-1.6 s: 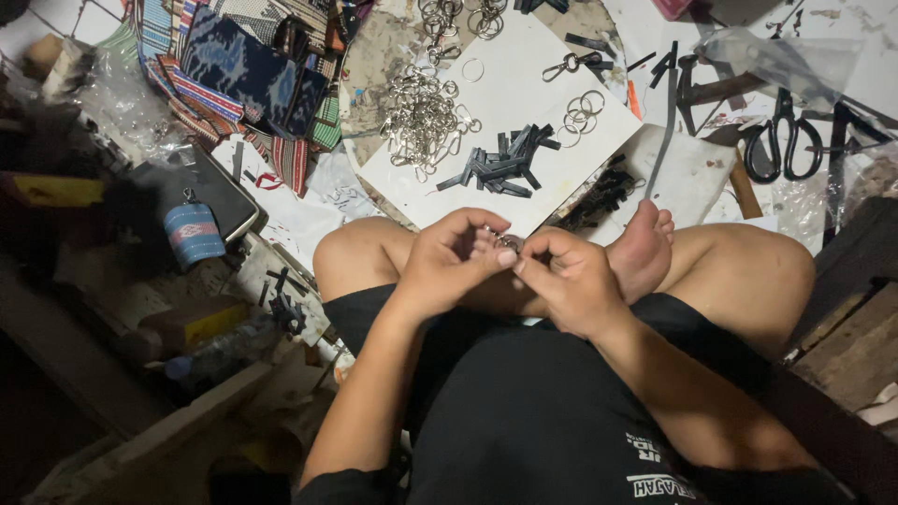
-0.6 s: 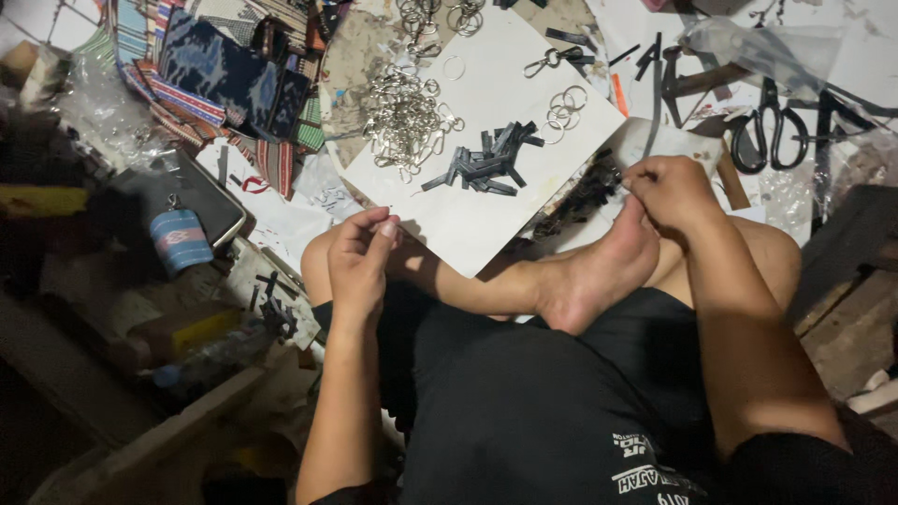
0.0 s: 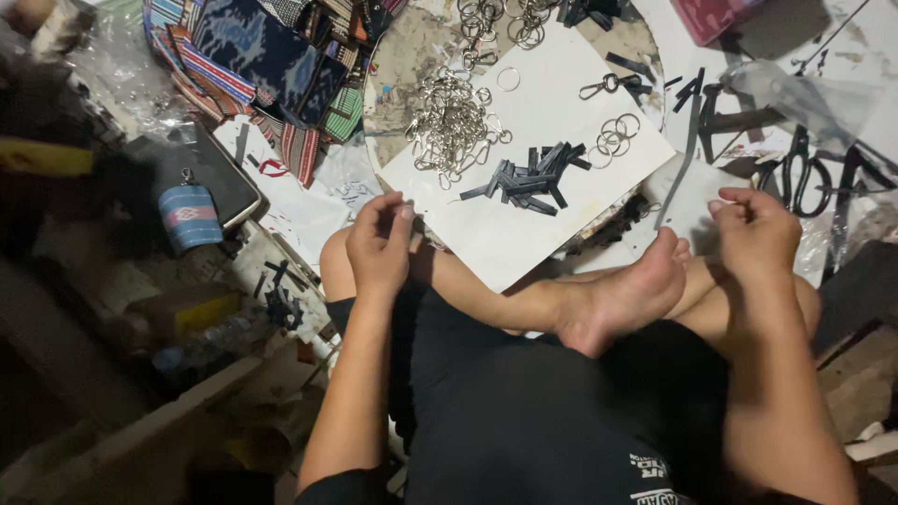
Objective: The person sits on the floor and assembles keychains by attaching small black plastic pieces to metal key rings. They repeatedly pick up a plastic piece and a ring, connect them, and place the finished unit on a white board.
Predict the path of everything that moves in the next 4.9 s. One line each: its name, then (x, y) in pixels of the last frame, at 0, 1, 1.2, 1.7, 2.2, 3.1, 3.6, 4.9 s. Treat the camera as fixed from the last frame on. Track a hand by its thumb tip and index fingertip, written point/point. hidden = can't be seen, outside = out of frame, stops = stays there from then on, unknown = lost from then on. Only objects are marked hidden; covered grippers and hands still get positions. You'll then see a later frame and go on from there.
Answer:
small black strip: hidden hidden hidden hidden (563, 201) (579, 211) (588, 208) (560, 257)
left hand: (402, 210)/(398, 198) (511, 212)/(504, 188) (518, 201)/(514, 183) (518, 214)/(516, 174) (520, 219)/(514, 200) (533, 216)/(538, 193) (491, 154)/(500, 129) (556, 267)/(559, 245)
right hand: (719, 202)/(722, 194) (532, 192)/(529, 185) (533, 201)/(532, 195) (529, 218)/(530, 216) (577, 208)/(587, 203) (589, 224)/(592, 206) (590, 217)/(597, 195) (566, 264)/(571, 243)

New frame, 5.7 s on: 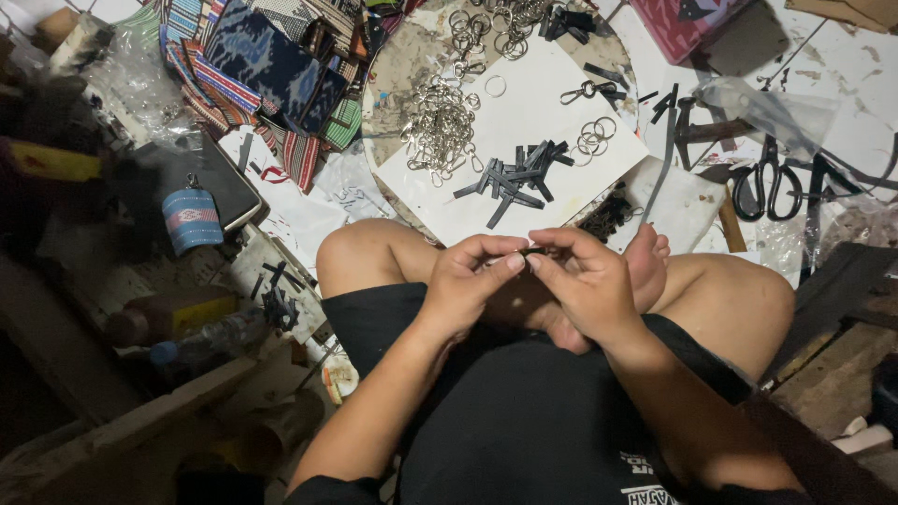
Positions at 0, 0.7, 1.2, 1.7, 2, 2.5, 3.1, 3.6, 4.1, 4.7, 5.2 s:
small black strip: (537, 251) (519, 251) (521, 263) (525, 225) (518, 227) (519, 239) (494, 233) (426, 237) (429, 213) (452, 182) (493, 192)
silver swivel clasp: (519, 252) (502, 251) (504, 260) (501, 207) (494, 204) (484, 218) (463, 223) (396, 230) (404, 205) (423, 190) (453, 207)
silver key ring: (495, 86) (495, 86) (495, 86) (495, 86) (495, 86) (495, 86) (495, 86) hidden hidden (510, 124) (503, 182)
left hand: (520, 260)/(517, 243) (506, 251)/(504, 233) (505, 262)/(511, 250) (507, 209)/(512, 204) (511, 209)/(506, 204) (510, 229)/(502, 213) (483, 225)/(474, 212) (412, 229)/(406, 224) (416, 204)/(411, 195) (435, 184)/(429, 178) (475, 192)/(466, 191)
right hand: (528, 259)/(533, 235) (527, 258)/(533, 254) (531, 268)/(537, 268) (528, 228)/(533, 228) (523, 232)/(528, 233) (530, 243)/(531, 242) (514, 224)/(523, 212) (493, 97)/(492, 94) (499, 104)/(502, 110) (520, 120)/(517, 102) (520, 183)/(539, 174)

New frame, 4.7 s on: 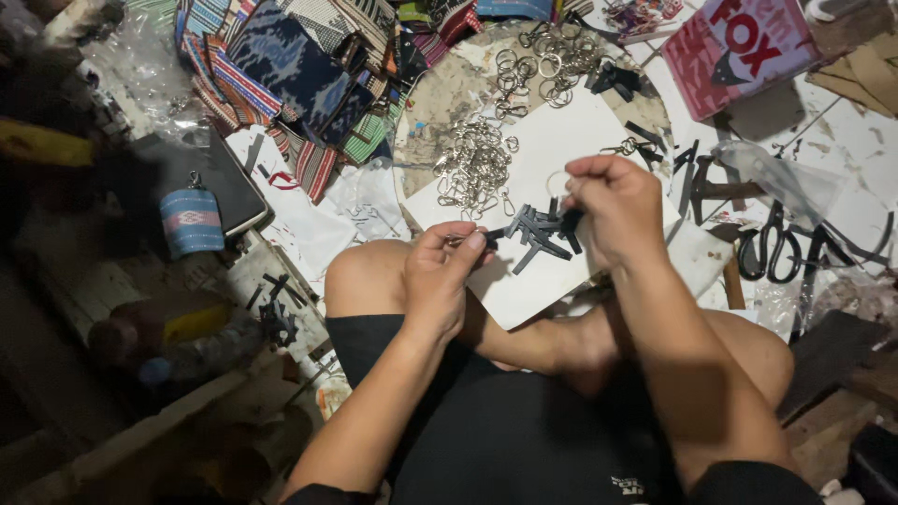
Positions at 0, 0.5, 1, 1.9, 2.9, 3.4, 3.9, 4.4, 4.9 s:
small black strip: (494, 236) (541, 257) (546, 299) (545, 294) (558, 316) (562, 321) (561, 323) (568, 329) (556, 322)
silver swivel clasp: (463, 240) (498, 266) (502, 292) (509, 302) (516, 321) (519, 329) (520, 331) (527, 333) (526, 304)
silver key ring: (560, 185) (562, 260) (554, 314) (545, 307) (546, 334) (551, 342) (553, 345) (562, 348) (547, 327)
left hand: (478, 237)/(469, 228) (524, 257)/(511, 251) (530, 278)/(519, 278) (538, 288)/(517, 286) (547, 324)/(515, 308) (552, 332)/(518, 313) (553, 334)/(519, 314) (559, 337)/(525, 317) (545, 329)/(536, 277)
right hand: (571, 183)/(570, 165) (579, 261)/(603, 258) (542, 313)/(555, 311) (553, 316)/(553, 328) (569, 329)/(570, 306) (571, 335)/(572, 316) (571, 337)/(574, 321) (573, 338)/(580, 331) (562, 340)/(562, 330)

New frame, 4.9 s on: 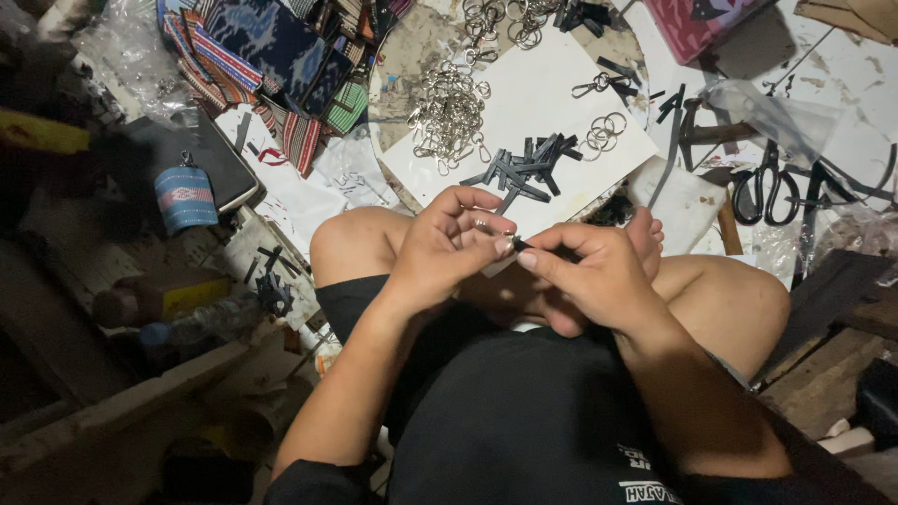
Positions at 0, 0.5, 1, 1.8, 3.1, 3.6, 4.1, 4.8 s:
small black strip: (518, 244) (521, 229) (516, 230) (516, 226) (518, 223) (521, 227) (522, 232) (530, 228)
silver swivel clasp: (487, 229) (503, 196) (498, 194) (500, 192) (507, 195) (510, 199) (513, 199) (519, 214)
silver key ring: (505, 245) (517, 215) (512, 214) (515, 212) (521, 208) (524, 213) (527, 216) (533, 216)
left hand: (505, 249)/(496, 202) (506, 220)/(486, 175) (498, 203)/(489, 178) (500, 198)/(489, 175) (508, 206)/(501, 204) (512, 213)/(505, 210) (512, 211)/(508, 210) (526, 234)/(511, 198)
right hand: (524, 262)/(525, 253) (521, 237)/(520, 235) (516, 240)/(515, 238) (519, 235)/(518, 235) (513, 235)/(515, 238) (520, 236)/(520, 240) (521, 241)/(529, 249) (529, 236)/(533, 248)

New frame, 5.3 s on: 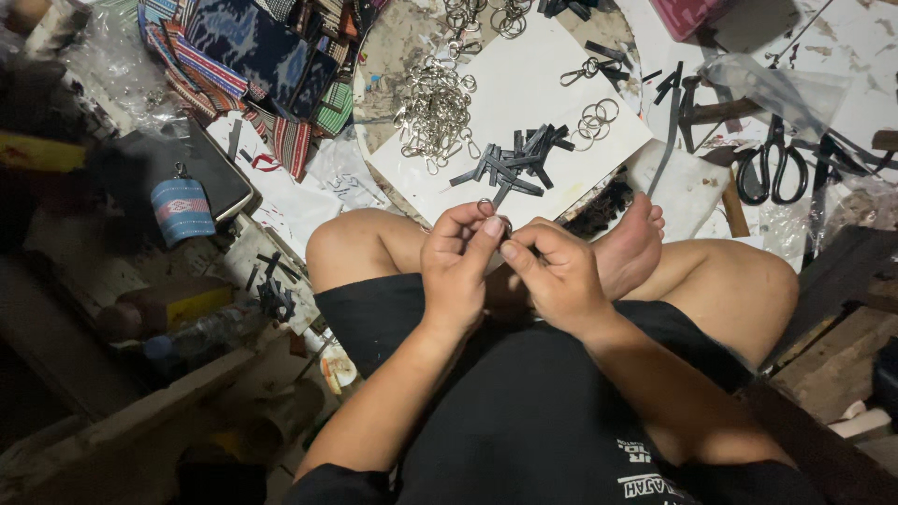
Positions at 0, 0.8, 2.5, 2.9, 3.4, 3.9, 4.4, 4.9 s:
small black strip: (504, 240) (519, 258) hidden hidden hidden hidden hidden hidden
silver swivel clasp: (487, 209) (498, 243) hidden hidden hidden hidden hidden hidden
silver key ring: (501, 227) (508, 248) hidden hidden hidden hidden hidden hidden
silver swivel clasp: hidden hidden hidden (395, 116) (379, 119) (394, 142) (448, 184) (475, 213)
small black strip: hidden hidden hidden hidden hidden (496, 173) (499, 184) (493, 214)
left hand: (495, 223)/(489, 205) (495, 237)/(473, 217) (385, 159)/(384, 141) (399, 126)/(389, 114) (378, 127)/(370, 113) (393, 152)/(387, 138) (434, 181)/(445, 173) (465, 208)/(477, 195)
right hand: (506, 244)/(508, 257) (530, 264)/(524, 263) (870, 133)/(859, 132) (612, 158)/(610, 148) (499, 192)/(488, 189) (504, 171)/(501, 167) (513, 190)/(508, 175) (502, 218)/(500, 199)

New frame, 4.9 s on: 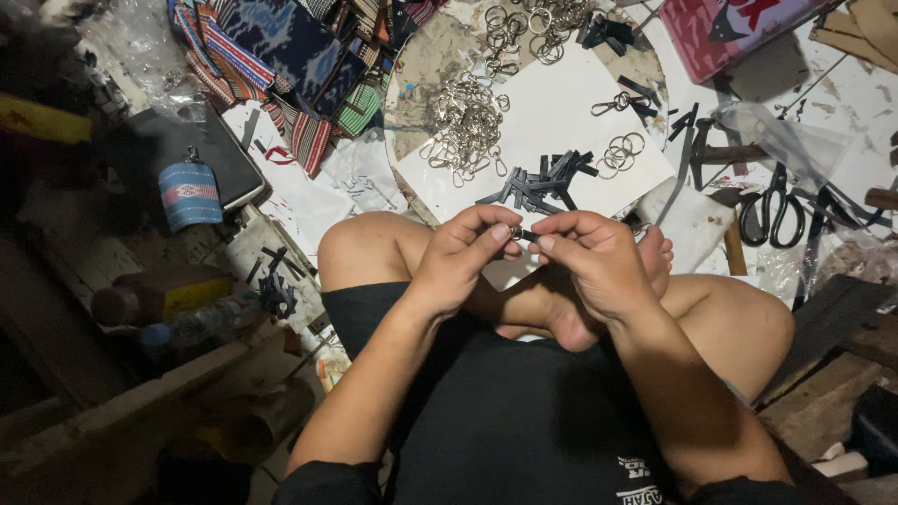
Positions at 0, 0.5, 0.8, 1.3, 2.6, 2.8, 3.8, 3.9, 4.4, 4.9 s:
silver swivel clasp: (511, 233) (517, 246) (526, 262) (507, 259) (518, 259) (522, 250) (513, 245) (513, 245) (506, 240) (503, 245)
small black strip: (529, 236) (526, 248) (537, 263) (545, 263) (544, 271) (547, 265) (537, 265) (537, 265) (540, 263) (536, 271)
left hand: (502, 228)/(513, 215) (517, 243)/(526, 231) (528, 264)/(529, 246) (531, 270)/(526, 254) (527, 256)/(524, 239) (527, 252)/(529, 220) (521, 247)/(531, 239) (521, 247)/(532, 228) (525, 260)/(521, 233) (523, 264)/(517, 238)
right hand: (538, 241)/(537, 223) (531, 254)/(534, 235) (540, 268)/(543, 251) (560, 261)/(553, 250) (554, 275)/(563, 278) (557, 271)/(564, 275) (546, 273)/(552, 275) (548, 269)/(555, 273) (551, 271)/(552, 267) (546, 270)/(554, 258)

